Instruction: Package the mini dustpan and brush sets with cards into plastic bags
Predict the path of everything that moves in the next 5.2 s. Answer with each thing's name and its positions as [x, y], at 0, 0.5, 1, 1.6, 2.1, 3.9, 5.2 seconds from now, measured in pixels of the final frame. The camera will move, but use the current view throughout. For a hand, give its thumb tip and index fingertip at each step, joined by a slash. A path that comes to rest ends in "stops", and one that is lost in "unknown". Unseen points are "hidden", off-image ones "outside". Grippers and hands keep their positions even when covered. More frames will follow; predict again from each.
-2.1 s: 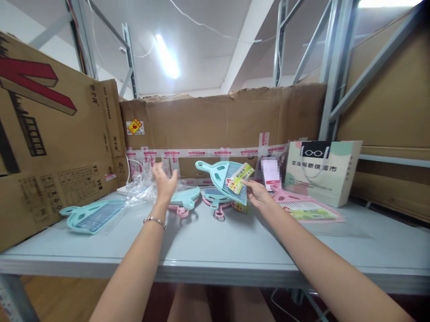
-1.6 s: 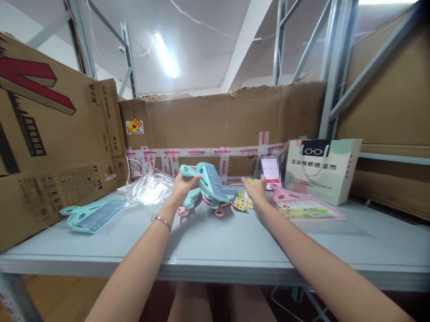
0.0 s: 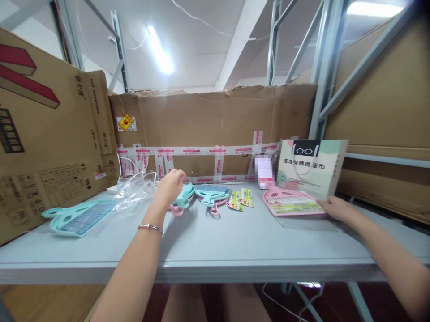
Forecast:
teal dustpan: [185, 191] [165, 194] [165, 194] [165, 194] hidden hidden hidden
pink dustpan: [292, 202] [215, 190] [201, 178] [207, 185] [206, 198] [196, 205] [202, 207]
pink brush with white bristles: [290, 199] [211, 185] [197, 175] [205, 182] [205, 194] hidden [204, 202]
colorful product card: [296, 207] [222, 195] [211, 182] [219, 187] [225, 192] [244, 203] [244, 203]
clear plastic bag: [299, 209] [223, 198] [208, 178] [206, 178] [197, 193] [135, 194] [135, 194]
left hand: [182, 177]/[187, 178] [201, 174]/[201, 177] [183, 171]/[182, 177] [180, 169]/[179, 179] [188, 175]/[186, 182] [192, 175]/[197, 171] [204, 182]/[206, 176]
right hand: [313, 202]/[326, 205] [239, 171]/[244, 176] [215, 183]/[217, 185] [217, 188]/[217, 185] [223, 192]/[221, 189] unknown

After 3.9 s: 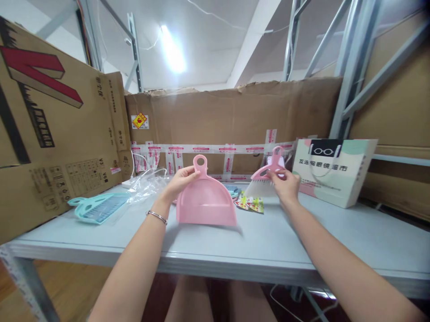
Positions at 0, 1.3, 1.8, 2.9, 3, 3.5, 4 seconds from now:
pink dustpan: [205, 200] [211, 204] [216, 205] [207, 180] [206, 179] [207, 179] [209, 182]
pink brush with white bristles: hidden [213, 198] [215, 199] [207, 177] stops
colorful product card: [252, 203] [252, 203] hidden [257, 199] [256, 199] [255, 198] [248, 173]
left hand: [202, 171]/[207, 169] [213, 179]/[216, 173] [212, 181]/[216, 172] [199, 167]/[200, 167] [198, 166]/[200, 167] [198, 167]/[199, 166] [201, 172]/[200, 176]

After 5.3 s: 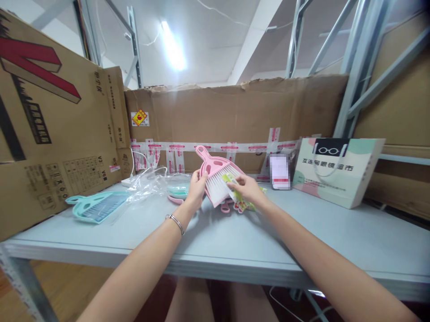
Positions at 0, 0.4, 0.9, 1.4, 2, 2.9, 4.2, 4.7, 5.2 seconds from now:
pink dustpan: [219, 177] [217, 178] [223, 177] [223, 174] [224, 175] [238, 169] [224, 184] [230, 171] [225, 177]
pink brush with white bristles: [218, 174] [216, 176] [221, 170] [218, 166] [221, 169] [236, 163] [219, 176] [227, 165] [224, 171]
colorful product card: [232, 187] [252, 173] [228, 185] [226, 175] [226, 178] [241, 169] [230, 178] [235, 173] [228, 181]
clear plastic bag: [148, 186] [148, 186] [148, 186] [148, 186] [148, 186] [189, 184] [215, 166] [223, 155] [223, 165]
left hand: [208, 172]/[207, 171] [203, 173]/[203, 173] [220, 176]/[213, 169] [218, 176]/[210, 168] [210, 171]/[207, 168] [182, 193]/[187, 194] [212, 177]/[214, 181] [217, 172]/[209, 169] [218, 180]/[213, 173]
right hand: [226, 183]/[233, 183] [246, 164]/[245, 167] [232, 175]/[241, 180] unknown

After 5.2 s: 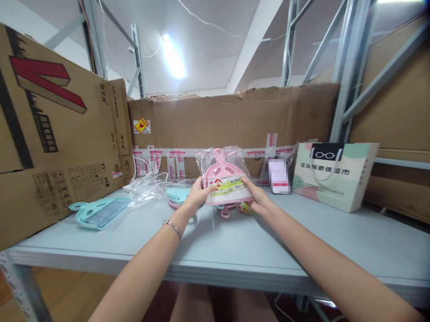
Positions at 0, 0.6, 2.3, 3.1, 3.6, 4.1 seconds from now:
pink dustpan: [224, 182] [224, 188] [217, 190] [219, 192] stops
pink brush with white bristles: [223, 176] [222, 180] [216, 186] [217, 189] [220, 189] [216, 191]
colorful product card: [227, 186] [225, 188] [219, 243] [229, 270] [212, 200] [226, 191]
clear plastic bag: [222, 171] [222, 180] [218, 190] [219, 195] [219, 195] [217, 198]
right hand: [240, 179]/[240, 181] [238, 185]/[239, 186] [235, 188]/[235, 188] [240, 265]/[227, 266] [226, 211]/[219, 210] [229, 195]/[224, 194]

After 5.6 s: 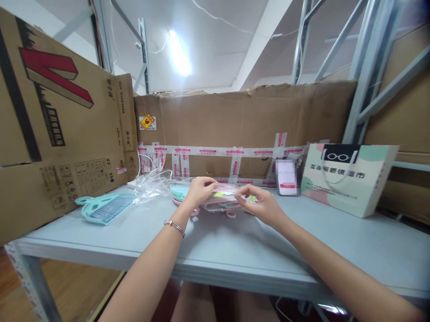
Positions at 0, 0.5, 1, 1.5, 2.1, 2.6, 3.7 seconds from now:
pink dustpan: [222, 198] [224, 198] [226, 199] [228, 204] [232, 206] [232, 205] [223, 209]
pink brush with white bristles: [222, 192] [223, 193] [225, 194] [228, 197] [232, 197] [233, 198] [223, 204]
colorful product card: [227, 194] [225, 193] [228, 201] [232, 209] [237, 205] [238, 196] [236, 198]
clear plastic bag: [224, 199] [225, 199] [227, 200] [231, 206] [235, 207] [235, 207] [226, 210]
left hand: [216, 185]/[220, 188] [216, 186]/[221, 188] [221, 189]/[224, 191] [222, 217]/[228, 216] [235, 211]/[239, 201] [228, 204]/[229, 205] [238, 204]/[233, 209]
right hand: [237, 197]/[237, 200] [240, 193]/[231, 196] [244, 209]/[240, 204] [242, 198]/[244, 201] [255, 189]/[248, 192] [252, 188]/[250, 200] [241, 201]/[238, 202]

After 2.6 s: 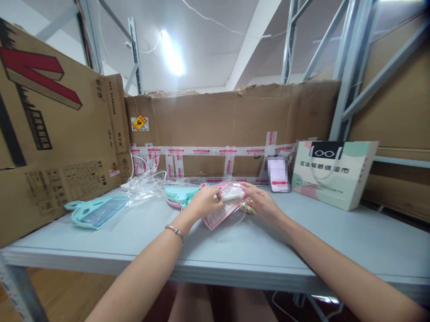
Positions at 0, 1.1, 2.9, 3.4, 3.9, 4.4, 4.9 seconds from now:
teal dustpan: [181, 193] [181, 193] [178, 191] [202, 183] [228, 174] [201, 170] [191, 170]
teal brush: [223, 189] [223, 189] [223, 189] [223, 189] [219, 190] [217, 191] [246, 164]
pink dustpan: [223, 204] [215, 209] [321, 215] stops
pink brush with white bristles: [222, 197] [213, 203] [315, 208] [310, 207] stops
colorful product card: [230, 195] [227, 197] [323, 219] stops
clear plastic bag: [226, 206] [217, 209] [327, 218] stops
left hand: [221, 203]/[222, 204] [231, 202]/[227, 208] [199, 192]/[199, 189] [194, 189]/[200, 190] [199, 170]/[199, 163] [184, 171]/[184, 166] [179, 170]/[176, 157]
right hand: [244, 187]/[242, 198] [234, 200]/[232, 201] [344, 217]/[348, 215] [297, 182]/[296, 176] [231, 177]/[233, 174] [232, 197]/[222, 200] [247, 145]/[248, 147]

